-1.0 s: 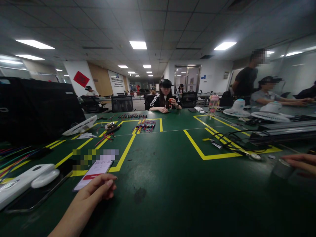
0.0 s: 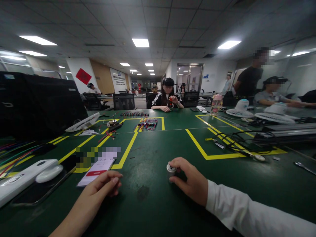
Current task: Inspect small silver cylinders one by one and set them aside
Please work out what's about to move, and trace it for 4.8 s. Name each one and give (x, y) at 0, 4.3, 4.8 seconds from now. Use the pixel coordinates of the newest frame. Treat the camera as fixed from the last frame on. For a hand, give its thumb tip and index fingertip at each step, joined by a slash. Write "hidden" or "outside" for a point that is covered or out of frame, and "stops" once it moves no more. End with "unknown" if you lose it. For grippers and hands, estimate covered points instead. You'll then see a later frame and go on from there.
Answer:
small silver cylinder: (171, 170) (263, 163) (174, 178)
left hand: (119, 177)/(121, 177) (118, 179)/(118, 183) (122, 182)/(123, 184)
right hand: (175, 180)/(171, 166) (259, 166)/(265, 156) (177, 189)/(174, 167)

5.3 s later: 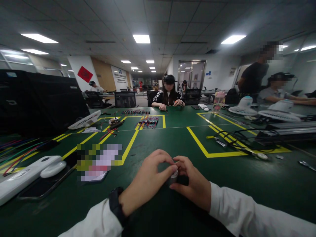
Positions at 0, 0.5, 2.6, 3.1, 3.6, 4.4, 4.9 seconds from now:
small silver cylinder: (174, 176) (175, 175) hidden hidden (244, 160) (174, 174) (176, 174)
left hand: (174, 164)/(175, 165) (164, 182)/(168, 170) (120, 171)/(121, 169) (120, 172)/(122, 171) (122, 172)/(123, 171) (167, 173)/(169, 166) (164, 181)/(168, 178)
right hand: (173, 187)/(174, 160) (176, 187)/(172, 169) unknown

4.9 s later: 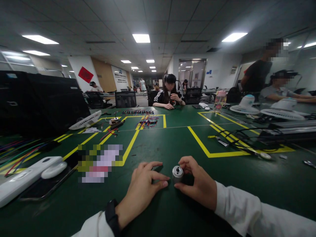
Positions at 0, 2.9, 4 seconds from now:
small silver cylinder: (177, 174) (250, 161) (176, 176)
left hand: (166, 182)/(169, 179) (123, 179)/(126, 180) (170, 159)/(172, 160)
right hand: (179, 187)/(179, 165) (244, 170)/(242, 157) (179, 188)/(178, 161)

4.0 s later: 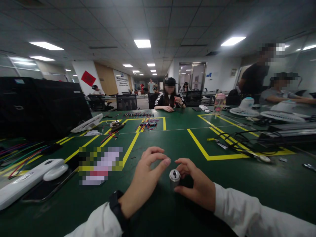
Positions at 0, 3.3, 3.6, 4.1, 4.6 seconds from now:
small silver cylinder: (174, 178) (253, 165) (202, 179) (177, 179) (176, 178)
left hand: (168, 162)/(170, 163) (126, 176)/(126, 185) (125, 176)/(126, 185) (132, 177)/(132, 185) (178, 174)/(179, 173)
right hand: (178, 191)/(176, 163) (253, 168)/(259, 159) (207, 185)/(208, 173) (179, 189)/(177, 172) (176, 191)/(176, 174)

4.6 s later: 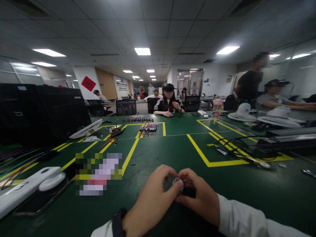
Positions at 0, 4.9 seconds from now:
left hand: (179, 181)/(180, 181) (123, 195)/(127, 185)

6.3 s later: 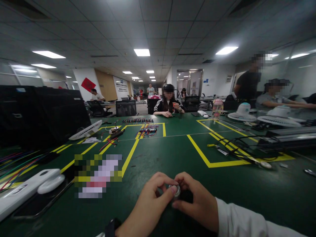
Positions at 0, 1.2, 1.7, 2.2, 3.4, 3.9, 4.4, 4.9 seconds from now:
small silver cylinder: (175, 192) (183, 189) (252, 174) (287, 174) hidden hidden (263, 171) (174, 187)
left hand: (176, 187)/(180, 188) (166, 200)/(175, 197) (146, 198)/(152, 185) (130, 194)/(135, 191) (128, 193)/(133, 193) (128, 192)/(133, 193) (129, 192)/(133, 193) (128, 191)/(133, 187)
right hand: (176, 206)/(174, 188) (188, 200)/(182, 185) (251, 176)/(252, 164) (236, 190)/(231, 176) unknown

